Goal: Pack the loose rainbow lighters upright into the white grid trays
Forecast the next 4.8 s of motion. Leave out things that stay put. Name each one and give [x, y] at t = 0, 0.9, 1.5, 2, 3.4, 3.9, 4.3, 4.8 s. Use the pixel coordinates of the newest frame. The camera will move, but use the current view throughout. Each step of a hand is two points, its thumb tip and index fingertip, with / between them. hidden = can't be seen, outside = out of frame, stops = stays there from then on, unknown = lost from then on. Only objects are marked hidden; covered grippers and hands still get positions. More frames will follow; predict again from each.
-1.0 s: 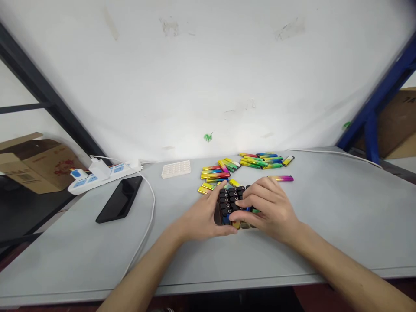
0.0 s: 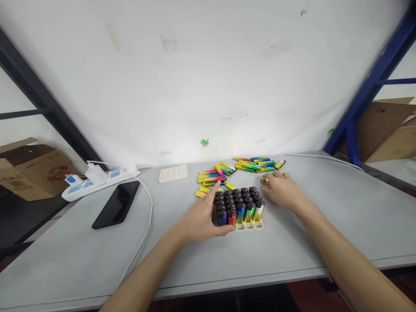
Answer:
magenta and yellow lighter: [270, 180] [261, 181] [262, 177] [270, 171] [267, 178] stops
right hand: [267, 186]/[265, 178] [262, 185]/[269, 190] [259, 166]/[254, 173] [270, 160]/[264, 167] [264, 169]/[268, 183] [262, 165]/[264, 184] [260, 170]/[264, 186] [263, 166]/[261, 183]

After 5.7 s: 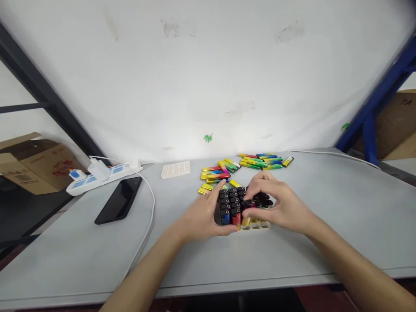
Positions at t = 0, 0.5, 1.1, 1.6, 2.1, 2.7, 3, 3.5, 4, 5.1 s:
magenta and yellow lighter: [205, 191] [205, 191] [211, 194] [212, 194] [210, 194] [233, 180] [240, 173] [274, 169] [275, 174] [271, 174]
green and yellow lighter: [209, 186] [209, 186] [209, 186] [209, 186] [209, 186] [213, 186] [215, 186] [218, 186] stops
left hand: [238, 232]/[226, 179] [237, 232]/[225, 179] [204, 195]/[214, 178] [204, 202]/[212, 197] [203, 196]/[208, 198] [234, 180]/[235, 180] [230, 176]/[231, 172] [221, 184]/[223, 185] [219, 191]/[224, 188] [219, 191]/[225, 187]
right hand: [245, 213]/[247, 202] [245, 218]/[250, 210] [244, 214]/[247, 205] [264, 181]/[258, 192] [255, 170]/[253, 181] [244, 188]/[237, 184] [245, 182]/[242, 181] [273, 157]/[269, 164] [280, 155]/[272, 176] [269, 164]/[272, 180]

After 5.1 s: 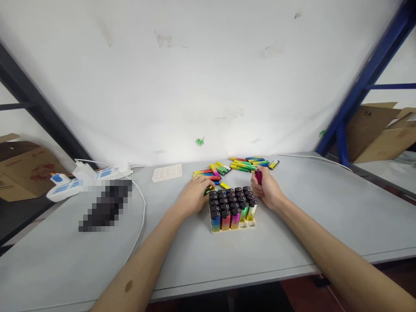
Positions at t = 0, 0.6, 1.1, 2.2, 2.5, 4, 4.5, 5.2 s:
magenta and yellow lighter: [258, 177] [256, 179] [255, 178] [246, 214] [246, 218] stops
green and yellow lighter: [209, 189] [209, 189] [209, 189] [208, 191] [209, 191] [207, 193] [211, 182] [224, 182]
left hand: [210, 194]/[215, 190] [210, 194]/[216, 189] [209, 194]/[216, 190] [210, 195]/[216, 191] [210, 196]/[216, 191] [208, 198]/[212, 196] [211, 181]/[216, 180] [219, 189]/[225, 179]
right hand: [256, 167]/[259, 182] [253, 169]/[257, 184] [253, 166]/[253, 183] [242, 206]/[246, 201] [241, 213]/[245, 205] [241, 217]/[248, 206] [238, 180]/[240, 185] [231, 183]/[231, 185]

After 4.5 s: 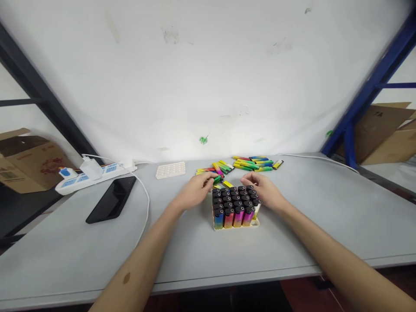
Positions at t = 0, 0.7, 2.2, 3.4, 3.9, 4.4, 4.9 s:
green and yellow lighter: [214, 180] [228, 180] [260, 174] [258, 175] [257, 176] [258, 179] [274, 199]
left hand: [214, 179]/[220, 178] [222, 187]/[228, 177] [213, 193]/[222, 188] stops
right hand: [241, 179]/[244, 184] [235, 181]/[235, 183] [257, 165]/[260, 181] [256, 166]/[259, 182] [255, 169]/[258, 182] [256, 166]/[258, 174] [277, 189]/[277, 182]

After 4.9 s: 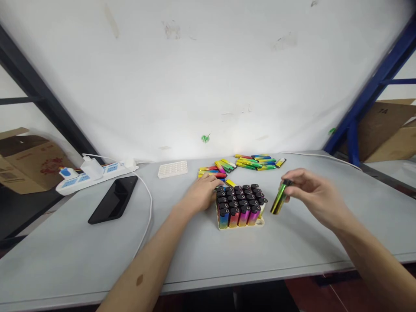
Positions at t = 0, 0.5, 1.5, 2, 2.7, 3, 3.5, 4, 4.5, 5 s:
white grid tray: [240, 218] [240, 218] [244, 220] [182, 230] [164, 198] [169, 183] [168, 179] stops
white grid tray: [173, 169] [173, 169] [173, 169] [172, 170] [201, 153] [250, 168] [260, 175] [261, 189] [254, 204] [253, 204]
red and yellow lighter: [233, 218] [233, 218] [232, 214] [164, 231] [152, 195] [159, 178] stops
magenta and yellow lighter: [243, 217] [243, 217] [242, 217] [176, 230] [161, 195] [166, 177] stops
magenta and yellow lighter: [253, 216] [253, 216] [252, 217] [188, 228] [170, 194] [173, 177] stops
green and yellow lighter: [280, 198] [266, 213] [261, 216] [197, 224] [179, 192] [181, 176] stops
white and yellow lighter: [231, 183] [231, 183] [231, 183] [231, 183] [231, 183] [231, 183] [231, 183] [232, 184] [233, 185] [242, 179]
left hand: [217, 192]/[225, 188] [217, 190]/[225, 186] [243, 224]/[243, 193] [172, 233]/[183, 201] [159, 196]/[166, 174] [165, 181]/[170, 161] [217, 189]/[224, 176] [230, 188]/[235, 185] [231, 188]/[234, 187] [234, 185]/[236, 179]
right hand: [283, 188]/[282, 181] [268, 213]/[273, 203] [251, 168]/[249, 175] [183, 173]/[183, 168] [215, 164]/[213, 163] [263, 179]/[263, 177] [262, 184]/[269, 182] [262, 183]/[278, 191] [249, 189]/[258, 192] [249, 171]/[250, 175]

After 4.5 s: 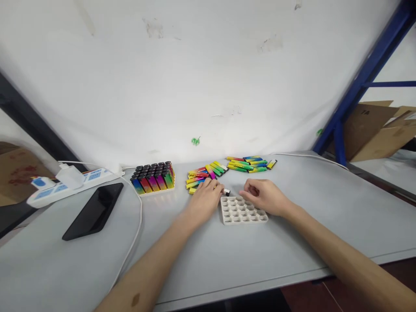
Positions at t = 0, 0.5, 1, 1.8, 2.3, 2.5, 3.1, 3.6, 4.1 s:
white and yellow lighter: [223, 191] [231, 185] [257, 183] [261, 178] [256, 178] [256, 179] [261, 176] [258, 178] [233, 191]
blue and yellow lighter: hidden hidden [202, 198] [208, 190] [208, 191] [208, 190] [215, 202] [214, 207] [218, 209]
left hand: [221, 193]/[224, 192] [224, 190]/[226, 184] [193, 192]/[207, 190] [204, 194]/[209, 190] [201, 196]/[208, 191] [205, 196]/[209, 195] [226, 206]/[223, 198] [230, 223]/[223, 195] [235, 230]/[228, 197]
right hand: [239, 193]/[249, 196] [238, 176]/[240, 179] [252, 167]/[247, 174] [259, 166]/[263, 183] [255, 165]/[256, 186] [256, 164]/[251, 183] [259, 165]/[264, 182] [257, 165]/[256, 183] [234, 185]/[237, 181]

